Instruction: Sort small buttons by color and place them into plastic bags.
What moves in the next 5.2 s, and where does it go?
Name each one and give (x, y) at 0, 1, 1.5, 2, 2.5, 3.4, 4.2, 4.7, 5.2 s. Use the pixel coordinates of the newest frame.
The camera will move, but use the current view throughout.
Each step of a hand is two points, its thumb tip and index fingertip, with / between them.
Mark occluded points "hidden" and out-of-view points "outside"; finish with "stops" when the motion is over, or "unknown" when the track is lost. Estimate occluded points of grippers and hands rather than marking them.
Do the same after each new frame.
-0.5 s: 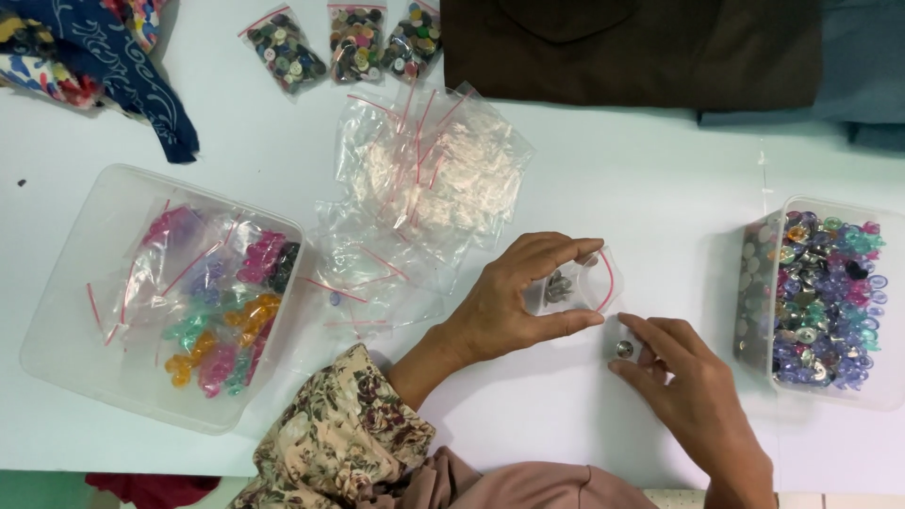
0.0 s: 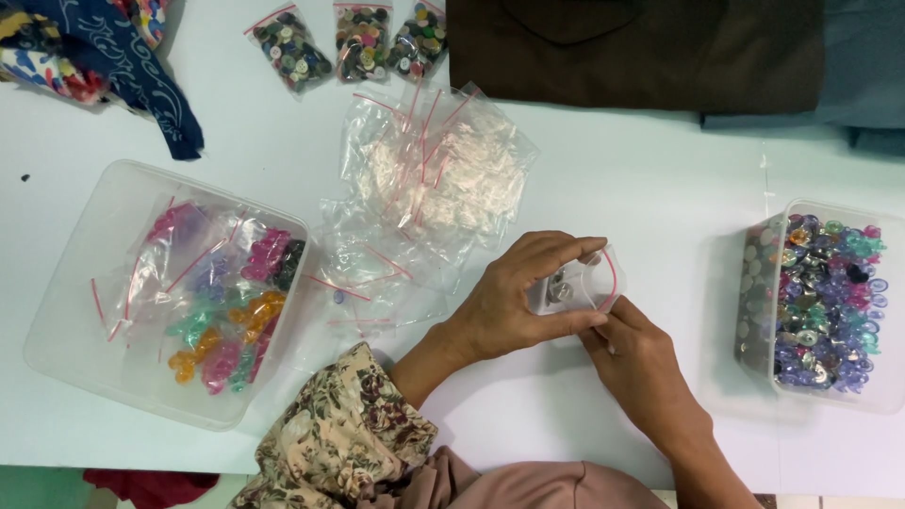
small clear zip bag of silver buttons: (577, 286) (576, 281) (575, 293) (520, 232) (517, 236) (561, 255) (571, 216) (570, 218) (559, 213)
silver metal button: (611, 316) (578, 234) (578, 234) (580, 215) (582, 196) hidden hidden hidden hidden
left hand: (597, 321)/(600, 245) (585, 308)/(601, 250) (589, 318)/(603, 262) (533, 259)/(536, 195) (536, 261)/(540, 200) (566, 280)/(576, 222) (543, 230)/(544, 226) stops
right hand: (585, 330)/(585, 325) (655, 276)/(655, 263) (592, 205)/(588, 183) (531, 129)/(533, 124) (586, 195)/(587, 165) (594, 248)/(598, 233) (549, 251)/(556, 236) (555, 233)/(558, 231) (551, 241)/(558, 243)

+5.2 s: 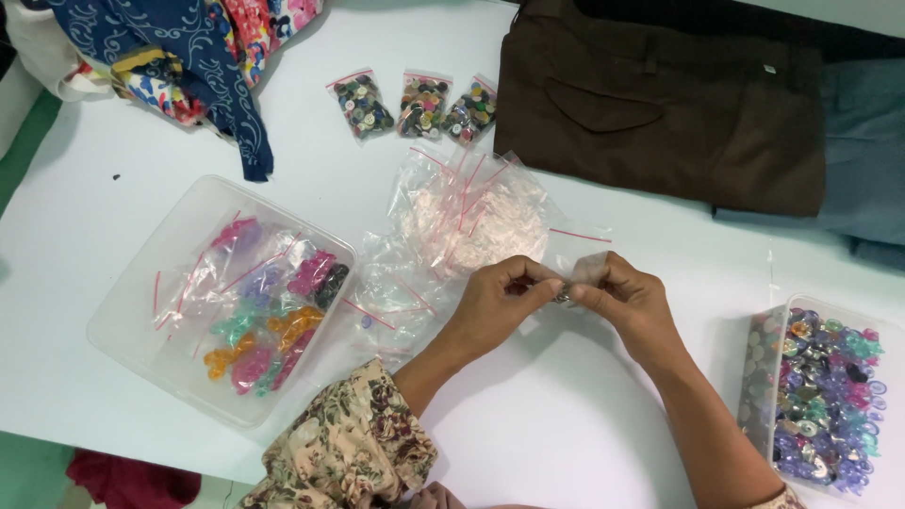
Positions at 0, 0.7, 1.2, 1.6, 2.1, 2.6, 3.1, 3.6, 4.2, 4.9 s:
small clear zip bag of silver buttons: (573, 269) (619, 333) (630, 335) (633, 337) (631, 334) (621, 324) (629, 327) (626, 325) (629, 329) (627, 341)
left hand: (559, 285)/(557, 281) (606, 350)/(600, 340) (626, 344)/(615, 337) (627, 348)/(617, 341) (622, 346)/(614, 338) (614, 326)/(609, 325) (620, 332)/(614, 330) (619, 331)/(609, 329) (620, 334)/(619, 327) (622, 336)/(619, 330)
right hand: (563, 292)/(569, 295) (617, 347)/(617, 353) (632, 333)/(631, 339) (648, 323)/(644, 327) (632, 332)/(628, 334) (660, 324)/(649, 332) (631, 330)/(628, 329) (637, 329)/(633, 337) (634, 331)/(620, 315) (642, 343)/(637, 327)

